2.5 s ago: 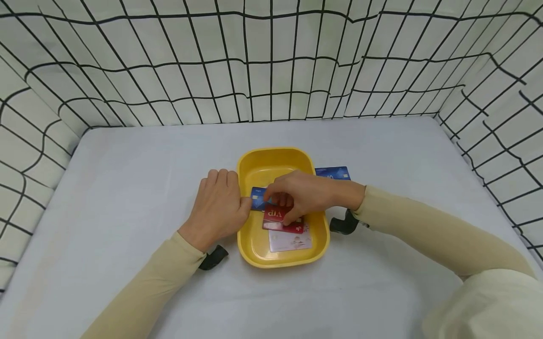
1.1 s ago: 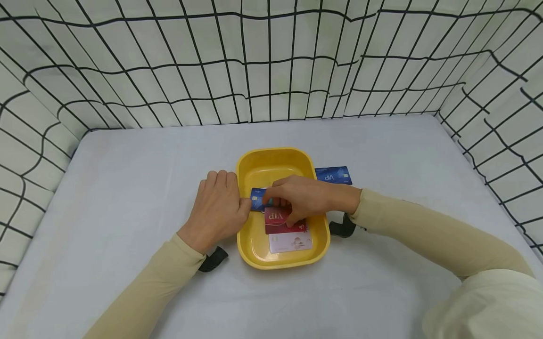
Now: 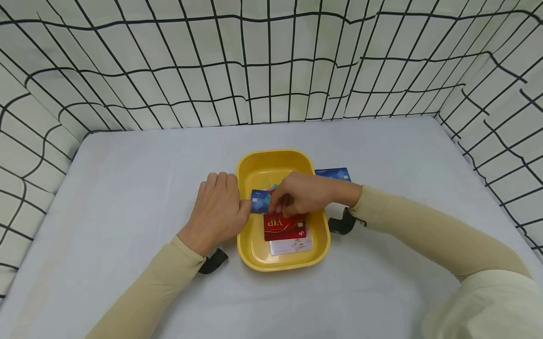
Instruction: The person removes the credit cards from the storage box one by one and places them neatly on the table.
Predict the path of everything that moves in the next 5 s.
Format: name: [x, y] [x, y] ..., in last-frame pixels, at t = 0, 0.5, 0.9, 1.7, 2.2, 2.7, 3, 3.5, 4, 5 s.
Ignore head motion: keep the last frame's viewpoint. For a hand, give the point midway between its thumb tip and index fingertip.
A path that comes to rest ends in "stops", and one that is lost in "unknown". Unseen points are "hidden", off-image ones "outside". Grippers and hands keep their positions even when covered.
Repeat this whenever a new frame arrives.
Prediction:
red VIP card: [285, 226] [285, 226] [285, 226] [284, 232] [286, 233] [277, 229] [279, 228] [282, 222] [283, 219] [299, 208]
right hand: [267, 214] [267, 213] [266, 214] [262, 221] [268, 222] [272, 221] [272, 220] [275, 211] [280, 207] [298, 197]

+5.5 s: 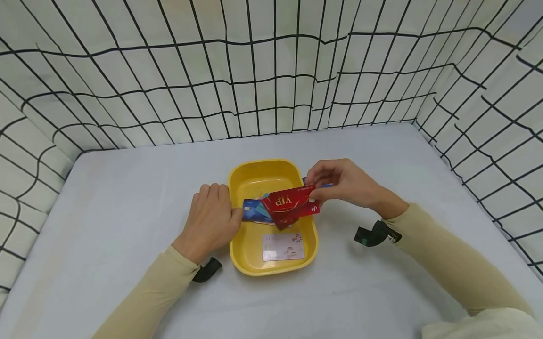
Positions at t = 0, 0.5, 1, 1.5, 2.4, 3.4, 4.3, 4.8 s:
red VIP card: [294, 202] [303, 198] [312, 190] [320, 188] [331, 182] [342, 176] [348, 171] [350, 171]
right hand: [297, 189] [307, 182] [317, 179] [323, 177] [335, 169] [344, 159] [350, 156] [352, 156]

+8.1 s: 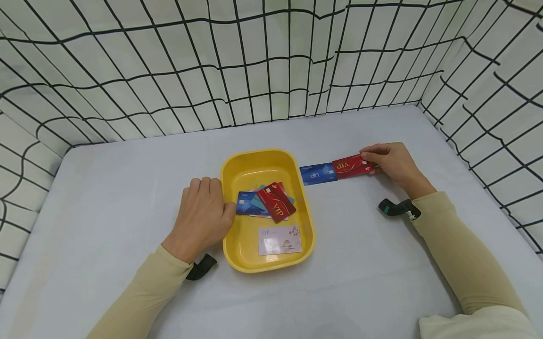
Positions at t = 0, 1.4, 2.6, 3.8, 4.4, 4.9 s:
right hand: [350, 153] [350, 155] [351, 153] [321, 162] [298, 174] [280, 188]

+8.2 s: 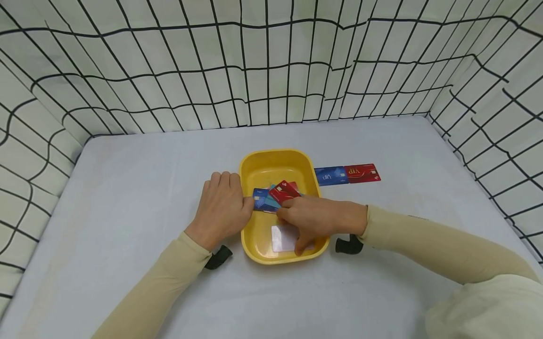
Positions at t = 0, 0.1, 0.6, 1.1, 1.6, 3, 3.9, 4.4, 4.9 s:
pale pink floral card: [292, 238] [291, 239] [290, 239] [286, 239] [285, 238] [284, 231] [283, 229] [285, 226] [287, 224]
right hand: [276, 239] [275, 239] [275, 241] [275, 240] [276, 235] [278, 227] [280, 222] [282, 215] [283, 213]

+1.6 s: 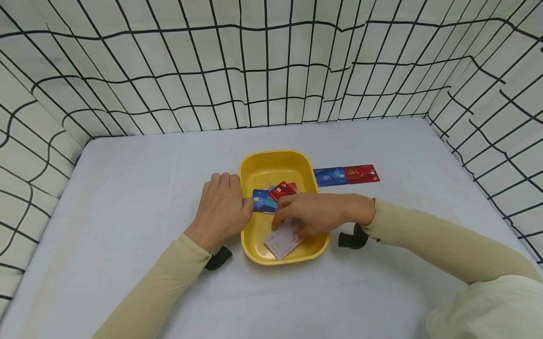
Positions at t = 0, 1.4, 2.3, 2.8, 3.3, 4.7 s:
pale pink floral card: [285, 238] [284, 231] [283, 230] [285, 227] [287, 224] [297, 209]
right hand: [275, 235] [278, 228] [280, 223] [281, 216] [283, 214] [294, 199]

